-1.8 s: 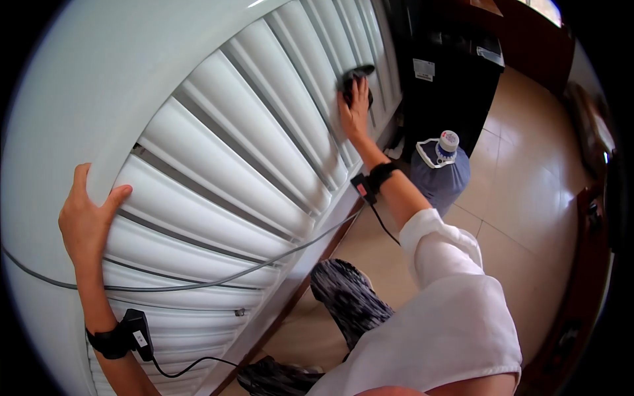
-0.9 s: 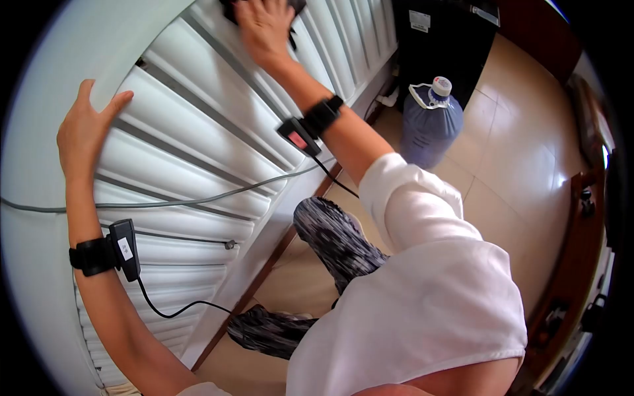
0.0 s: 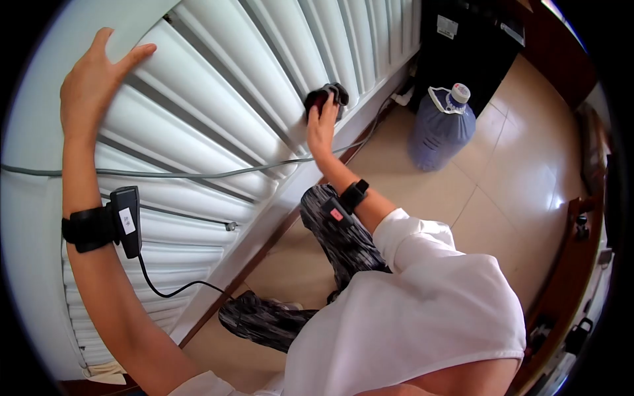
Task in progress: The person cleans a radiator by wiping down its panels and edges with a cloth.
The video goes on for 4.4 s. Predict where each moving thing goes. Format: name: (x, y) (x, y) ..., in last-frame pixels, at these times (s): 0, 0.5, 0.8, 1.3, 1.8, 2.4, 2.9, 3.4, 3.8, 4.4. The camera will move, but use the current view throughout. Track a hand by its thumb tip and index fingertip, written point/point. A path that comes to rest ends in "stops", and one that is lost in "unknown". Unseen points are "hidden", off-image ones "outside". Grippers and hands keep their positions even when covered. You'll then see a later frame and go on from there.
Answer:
dark gray and pink cloth: (326, 100) (325, 97) (324, 95) (290, 78) (250, 67) (315, 140) (167, 39) (254, 139) (202, 104) (239, 141)
left hand: (152, 52)/(110, 37) (153, 54)/(108, 34) (151, 56)/(106, 35) (154, 44)/(111, 39) (158, 52)/(107, 39) (154, 52)/(107, 44) (143, 32)/(114, 44) (144, 36)/(112, 39) (146, 35)/(113, 49) (161, 38)/(124, 54)
right hand: (313, 105)/(332, 90) (265, 18)/outside (315, 114)/(316, 96) (276, 105)/(273, 84) (259, 74)/(239, 64) (322, 151)/(318, 148) (184, 77)/(149, 69) (267, 150)/(252, 154) (233, 120)/(210, 129) (257, 154)/(235, 166)

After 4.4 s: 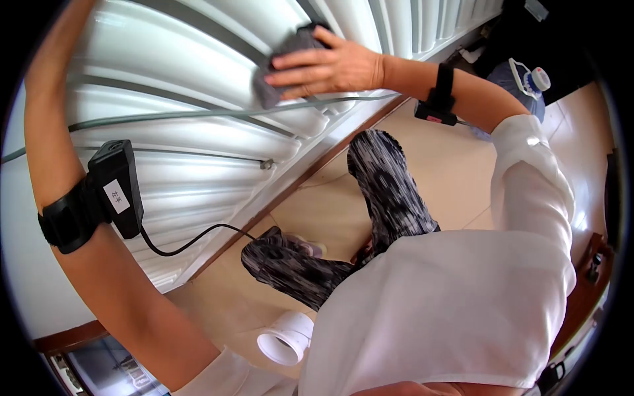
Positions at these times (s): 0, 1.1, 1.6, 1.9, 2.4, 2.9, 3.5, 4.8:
dark gray and pink cloth: (291, 64) hidden (379, 78) (412, 61) (420, 58) (427, 46) (441, 80) (467, 47)
right hand: (314, 84)/(283, 98) outside (392, 99)/(374, 93) (426, 78)/(414, 66) (417, 72)/(418, 54) (434, 49)/(426, 31) (432, 77)/(432, 78) (470, 42)/(470, 34)

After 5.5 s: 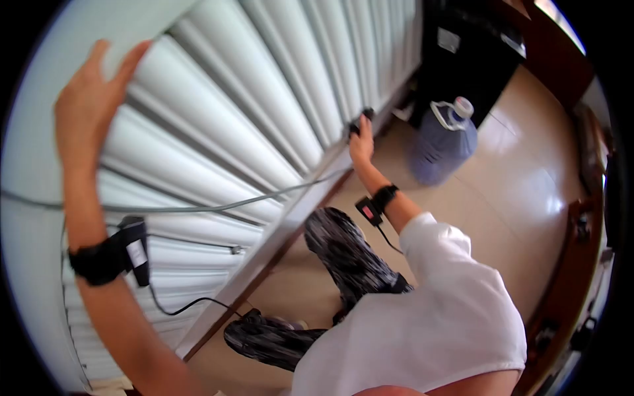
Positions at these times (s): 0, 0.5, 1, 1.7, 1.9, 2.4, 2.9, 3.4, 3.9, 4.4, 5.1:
dark gray and pink cloth: (361, 122) (241, 20) (282, 121) (244, 67) (224, 41) (304, 146) (299, 61) (310, 69) (338, 128) outside (314, 15)
left hand: (145, 56)/(104, 51) (142, 42)/(106, 67) (144, 46)/(109, 55) (120, 43)/(105, 62) (120, 45)/(101, 70) (117, 47)/(107, 61) (125, 40)/(105, 71) (120, 47)/(108, 60) (124, 41)/(103, 68) stops
right hand: (354, 133)/(362, 114) (220, 60)/(221, 11) (279, 151)/(262, 132) (256, 89)/(223, 83) (232, 71)/(195, 53) (310, 167)/(292, 162) (295, 90)/(283, 57) (296, 91)/(303, 61) (328, 130)/(347, 116) outside (283, 31)/outside

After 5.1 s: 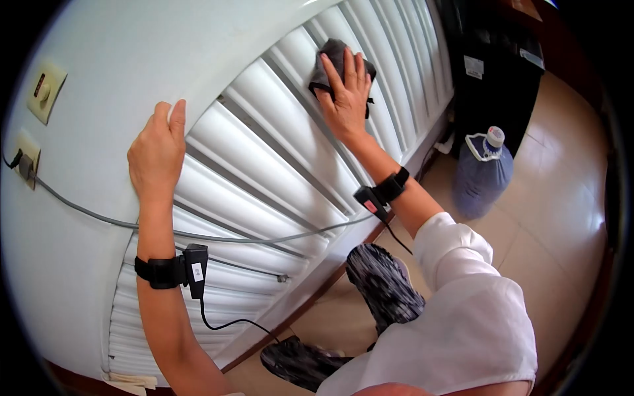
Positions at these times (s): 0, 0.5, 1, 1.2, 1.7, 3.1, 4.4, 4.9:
dark gray and pink cloth: (341, 71) (369, 90) (390, 149) (378, 115) (369, 31) (421, 102) (232, 53) outside
left hand: (182, 107)/(167, 122) (178, 110)/(166, 113) (179, 106)/(169, 116) (182, 104)/(167, 122) (181, 108)/(169, 121) (167, 122)/(159, 108) (192, 121)/(165, 117) (193, 148)/(166, 108)
right hand: (316, 89)/(321, 59) (351, 95)/(373, 74) (382, 146)/(400, 143) (362, 114)/(385, 104) (350, 26)/(372, 6) (415, 98)/(426, 96) (232, 79)/(206, 69) outside

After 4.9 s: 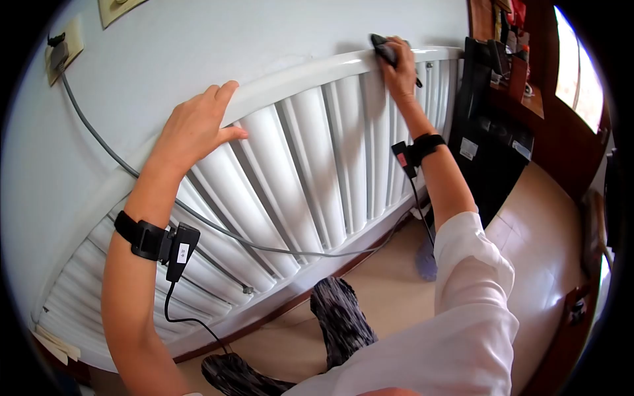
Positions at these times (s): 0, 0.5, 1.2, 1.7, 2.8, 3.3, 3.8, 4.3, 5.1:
dark gray and pink cloth: (389, 52) (270, 84) (202, 125) (77, 227) (126, 181) (75, 241) (52, 287) (127, 282) (102, 275)
left hand: (239, 135)/(230, 87) (241, 138)/(226, 84) (133, 279)/(126, 259) (59, 263)/(50, 242) (151, 181)/(130, 151) (83, 235)/(66, 220) (40, 274)/(41, 268) (135, 276)/(116, 265) (109, 267)/(90, 268)
right hand: (379, 56)/(385, 44) (271, 98)/(251, 74) (214, 128)/(183, 127) (88, 241)/(60, 229) (227, 191)/(196, 189) (219, 183)/(192, 184) (219, 181)/(195, 162) (210, 203)/(196, 165) (224, 192)/(213, 167)

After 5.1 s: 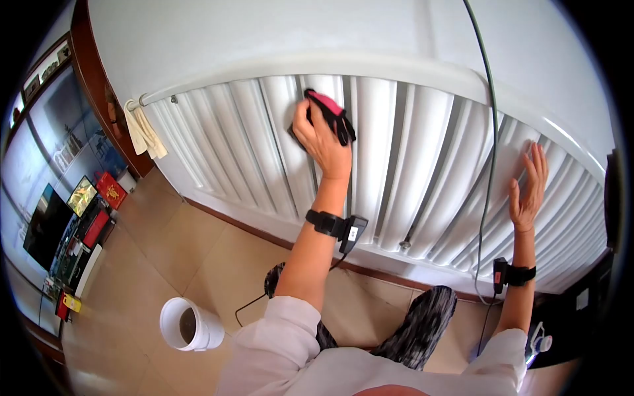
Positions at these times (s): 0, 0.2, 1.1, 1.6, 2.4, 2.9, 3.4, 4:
dark gray and pink cloth: (323, 119) (326, 146) (322, 99) (272, 102) (272, 107) (283, 123) (287, 139) (297, 164)
left hand: (336, 120)/(316, 102) (337, 142)/(322, 126) (328, 83)/(306, 83) (276, 95)/(261, 84) (272, 96)/(256, 89) (291, 118)/(271, 107) (293, 137)/(279, 124) (311, 163)/(307, 145)

